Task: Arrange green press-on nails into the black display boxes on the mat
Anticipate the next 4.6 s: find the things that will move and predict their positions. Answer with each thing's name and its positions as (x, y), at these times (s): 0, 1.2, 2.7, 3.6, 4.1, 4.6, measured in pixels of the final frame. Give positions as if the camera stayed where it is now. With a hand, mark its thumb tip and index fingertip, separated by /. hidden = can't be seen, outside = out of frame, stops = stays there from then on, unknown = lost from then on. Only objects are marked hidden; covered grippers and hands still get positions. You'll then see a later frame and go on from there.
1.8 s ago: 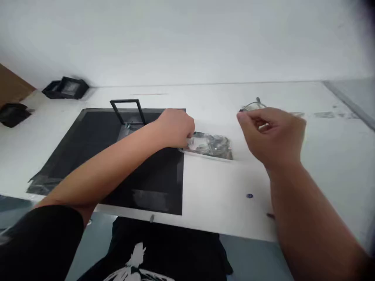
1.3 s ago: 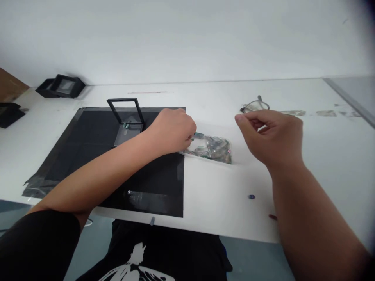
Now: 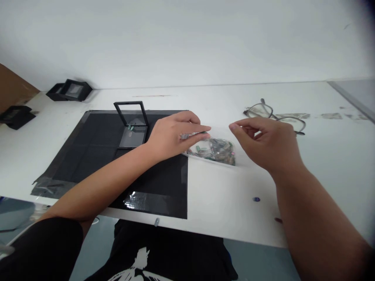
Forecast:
green press-on nail: hidden (226, 158) (242, 141) hidden hidden hidden
left hand: (207, 134)/(210, 130) (225, 172)/(207, 176) (205, 157)/(209, 167) (110, 128)/(113, 125) (125, 122)/(123, 108) (132, 129)/(132, 116)
right hand: (232, 128)/(232, 131) (225, 143)/(223, 145) (232, 143)/(239, 134) unknown

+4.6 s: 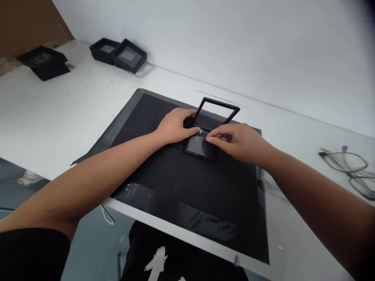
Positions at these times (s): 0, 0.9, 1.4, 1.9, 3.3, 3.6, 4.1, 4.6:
left hand: (197, 129)/(199, 113) (196, 130)/(199, 120) (199, 126)/(199, 121) (193, 117)/(197, 103) (273, 160)/(271, 162) (272, 159)/(264, 165) (273, 158)/(263, 160) (281, 162)/(270, 163)
right hand: (209, 139)/(207, 141) (212, 137)/(208, 140) (229, 136)/(216, 128) outside (335, 177)/(322, 176) (333, 177)/(320, 176) (333, 178)/(318, 178) (335, 180)/(318, 180)

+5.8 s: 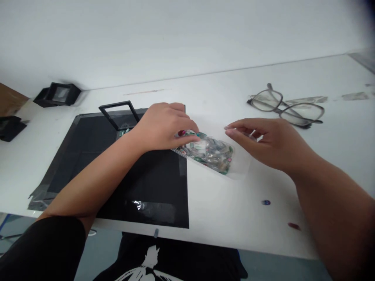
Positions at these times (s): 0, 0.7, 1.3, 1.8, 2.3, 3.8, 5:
left hand: (200, 140)/(197, 132) (185, 137)/(186, 139) (186, 135)/(188, 139) (191, 142)/(202, 134) (189, 142)/(189, 144) (197, 146)/(223, 136) (243, 162)/(243, 162)
right hand: (228, 133)/(226, 135) (227, 133)/(226, 135) (226, 133)/(226, 135) (225, 134)/(225, 136) (225, 135)/(226, 137) (226, 139)/(226, 137) (228, 138)/(231, 141)

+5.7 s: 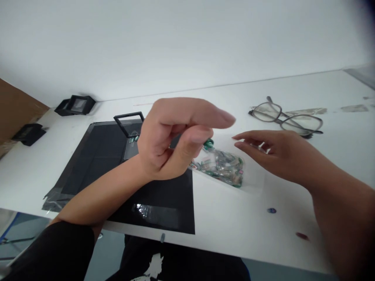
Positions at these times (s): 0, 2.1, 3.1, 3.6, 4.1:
green press-on nail: (209, 144) (134, 184) (134, 177) (140, 142) (139, 145)
left hand: (213, 133)/(240, 119) (133, 187)/(130, 181) (125, 171)/(129, 165) (126, 133)/(124, 120) (131, 140)/(133, 127)
right hand: (234, 145)/(233, 142) (151, 193)/(135, 178) (142, 177)/(139, 174) (141, 144)/(143, 143) (136, 148)/(142, 146)

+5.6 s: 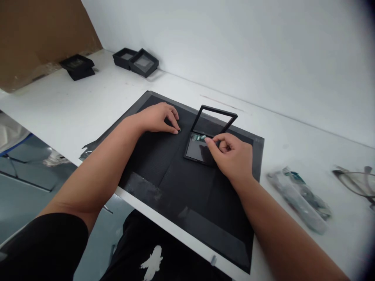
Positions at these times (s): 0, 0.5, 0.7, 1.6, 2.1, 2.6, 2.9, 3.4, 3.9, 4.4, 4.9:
green press-on nail: (204, 138) (205, 138) (206, 138) (223, 147) (220, 145) (218, 145) (218, 145) (204, 138) stops
left hand: (176, 133)/(179, 129) (182, 135)/(185, 131) (184, 135)/(185, 132) (216, 151)/(216, 149) (216, 156)/(208, 147) (217, 153)/(201, 146) (217, 150)/(194, 144) (201, 143)/(201, 132) (200, 150)/(203, 137) (201, 155)/(205, 140) (199, 145)/(199, 132)
right hand: (208, 139)/(212, 146) (210, 139)/(214, 145) (211, 138)/(215, 144) (229, 143)/(220, 143) (210, 152)/(217, 138) (213, 152)/(218, 138) (213, 152)/(217, 139) (210, 142)/(211, 139) (206, 142)/(206, 139) (208, 143)/(208, 141) (209, 147)/(206, 142)

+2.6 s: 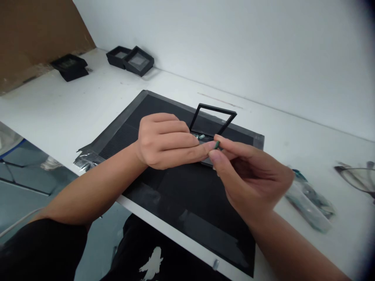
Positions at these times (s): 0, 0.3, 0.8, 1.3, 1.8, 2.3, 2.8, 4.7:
green press-on nail: (217, 145) (217, 146) (203, 137) stops
left hand: (216, 154)/(199, 146) (216, 151)/(192, 144) (199, 143)/(199, 132) (199, 150)/(201, 137) (199, 155)/(204, 139) (198, 145)/(197, 132) (197, 136)/(195, 131) (230, 174)/(202, 173)
right hand: (211, 153)/(216, 138) (211, 153)/(215, 140) (209, 142)/(210, 138) (205, 142)/(205, 138) (206, 143)/(207, 140) (208, 146)/(204, 141) (213, 144)/(207, 139) (347, 179)/(340, 192)

